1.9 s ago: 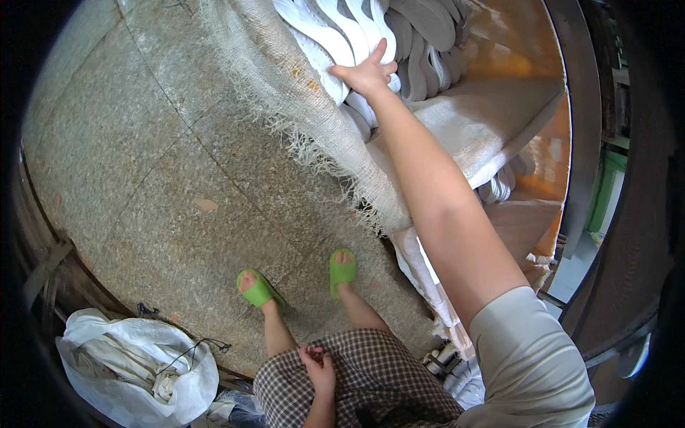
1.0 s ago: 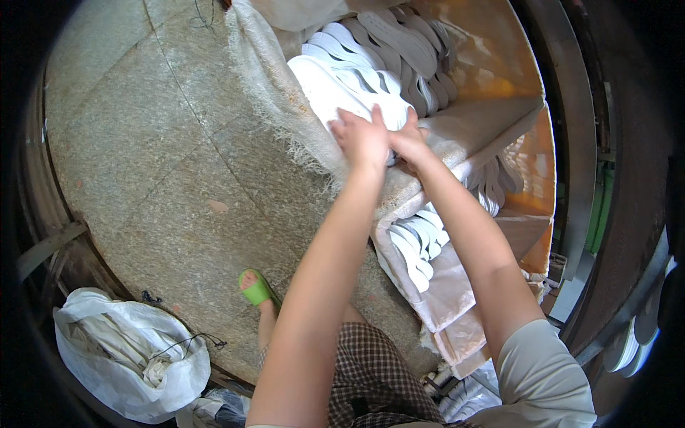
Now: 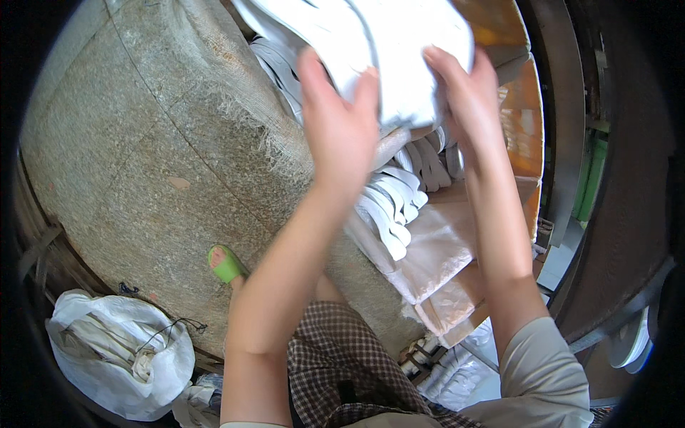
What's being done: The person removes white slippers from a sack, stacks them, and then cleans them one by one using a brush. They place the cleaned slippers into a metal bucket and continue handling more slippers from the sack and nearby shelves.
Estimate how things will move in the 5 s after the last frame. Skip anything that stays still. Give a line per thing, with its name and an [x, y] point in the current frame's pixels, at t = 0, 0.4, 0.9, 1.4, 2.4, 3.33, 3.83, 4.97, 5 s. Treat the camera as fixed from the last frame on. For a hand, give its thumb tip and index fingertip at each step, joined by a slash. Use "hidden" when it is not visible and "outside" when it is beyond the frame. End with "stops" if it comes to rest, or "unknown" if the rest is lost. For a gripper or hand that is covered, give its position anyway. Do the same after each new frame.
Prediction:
stack of white slipper soles: [375, 48] [490, 205] [430, 149] [419, 154] stops
left hand: [371, 74]/[325, 49] [473, 268]/[453, 235] [422, 181]/[413, 173] [400, 222]/[372, 223] [394, 220]/[374, 223] [393, 226]/[362, 228] [417, 248]/[407, 231] [390, 249]/[394, 247] [392, 249]/[394, 247]
right hand: [427, 55]/[439, 45] [507, 264]/[525, 251] [445, 153]/[460, 133] [424, 121]/[445, 115] [366, 194]/[361, 182] [411, 189]/[416, 168] [416, 177]/[430, 152] [441, 146]/[448, 134] [438, 147]/[443, 136]

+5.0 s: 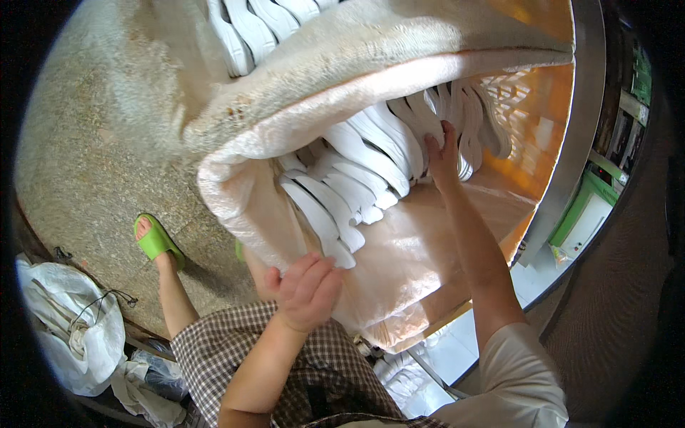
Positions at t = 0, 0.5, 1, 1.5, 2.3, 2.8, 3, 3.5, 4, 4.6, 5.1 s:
stack of white slipper soles: [281, 15] [281, 15] [281, 15] [287, 2] outside outside outside outside hidden outside [492, 162]
left hand: [334, 271]/[338, 271] [326, 293]/[330, 285] [171, 326]/[154, 302] [167, 297]/[148, 273] [143, 259]/[123, 228] [312, 24]/[255, 13] [307, 33]/[250, 22] [306, 5]/[248, 5] unknown
right hand: [428, 135]/[437, 122] [472, 135]/[492, 123] outside outside outside outside outside outside unknown

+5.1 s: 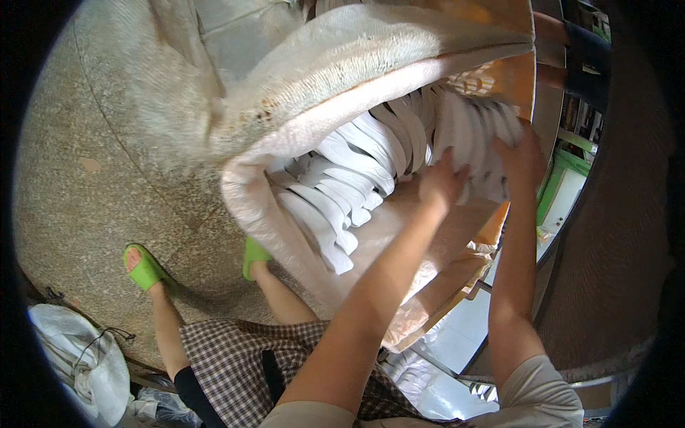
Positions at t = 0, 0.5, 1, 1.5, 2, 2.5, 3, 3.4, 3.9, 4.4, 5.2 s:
stack of white slipper soles: [476, 144] [439, 141] [480, 124] stops
stack of white slipper soles: outside outside outside outside outside outside outside outside [463, 270] [520, 125] [465, 90]
left hand: [466, 169]/[444, 152] [468, 210]/[462, 177] [431, 306]/[429, 279] [307, 360]/[281, 314] outside outside outside outside [414, 362]/[385, 307] [497, 164]/[482, 140] [464, 248]/[464, 233]
right hand: [496, 140]/[519, 122] [442, 119]/[454, 112] [456, 108]/[474, 101] outside outside outside outside [547, 81]/[551, 50] [428, 348]/[449, 326] [522, 179]/[542, 174] [460, 99]/[475, 90]

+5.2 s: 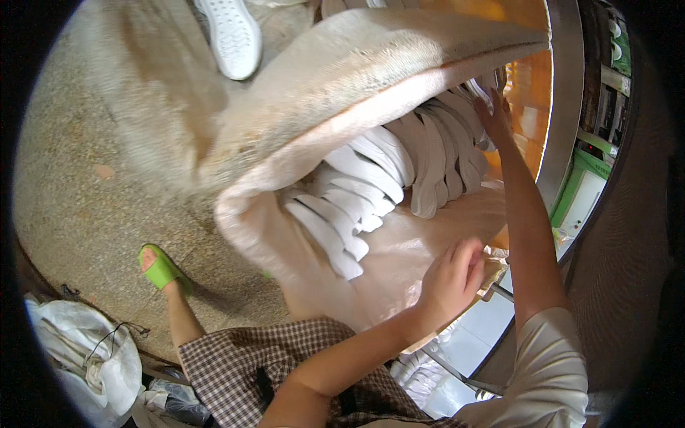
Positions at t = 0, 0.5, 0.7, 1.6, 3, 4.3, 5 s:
stack of white slipper soles: [482, 91] [500, 104] stops
small bunch of white slipper soles: outside outside outside outside outside [356, 203] hidden
single white perforated sole: [230, 30] [230, 30] [230, 30] [230, 30] outside [322, 231] hidden
left hand: [474, 262]/[475, 247] [238, 359]/[231, 348] [208, 351]/[201, 341] [204, 314]/[197, 305] [192, 311]/[189, 307] [179, 322]/[178, 319] [195, 302]/[194, 302]
right hand: [476, 100]/[492, 90] [421, 196]/[440, 162] [374, 29]/outside outside outside [362, 242]/[401, 222] outside

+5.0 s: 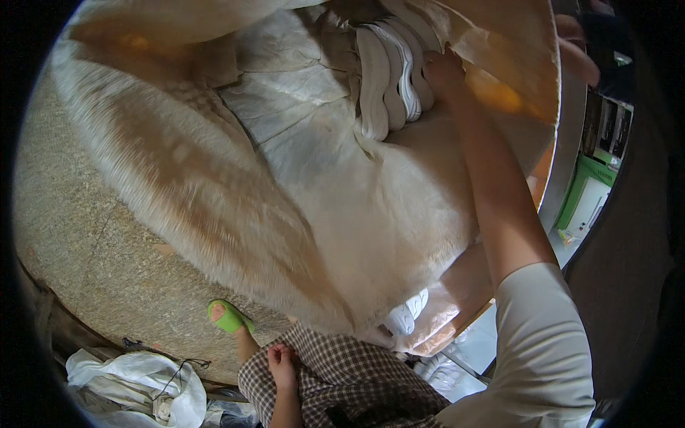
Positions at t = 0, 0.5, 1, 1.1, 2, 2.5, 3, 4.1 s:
single white slipper sole: [420, 27] [447, 30] [523, 261] [488, 279] [497, 236] hidden hidden hidden
stack of white slipper soles: [394, 75] [394, 75] [394, 75] [394, 75] [394, 75] [394, 78] [394, 94] [490, 114]
left hand: [284, 347]/[283, 347] [285, 344]/[283, 347] [263, 360]/[262, 358] [265, 361]/[264, 360] [268, 357]/[268, 357] [305, 372]/[300, 367] [337, 206]/[343, 149] [467, 68]/[455, 30]
right hand: [429, 63]/[429, 55] [482, 56]/[500, 41] [507, 312]/[523, 296] [491, 320]/[503, 308] [485, 249]/[504, 226] [394, 39]/[421, 18] [389, 26]/[419, 2] [482, 3]/outside

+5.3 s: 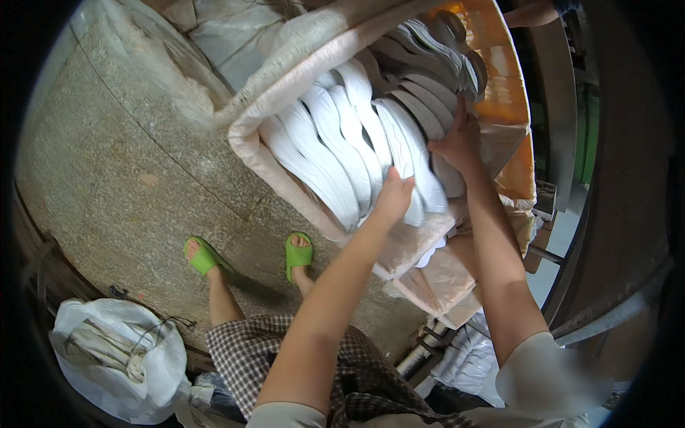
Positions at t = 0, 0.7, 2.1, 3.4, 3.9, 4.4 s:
stack of white slipper soles: [423, 144] [420, 172] [420, 172] hidden hidden hidden
left hand: [415, 179]/[402, 175] [330, 301]/[317, 281] [112, 342]/[104, 325] [152, 361]/[139, 346] unknown
right hand: [437, 146]/[471, 103] [414, 151]/[457, 124] unknown

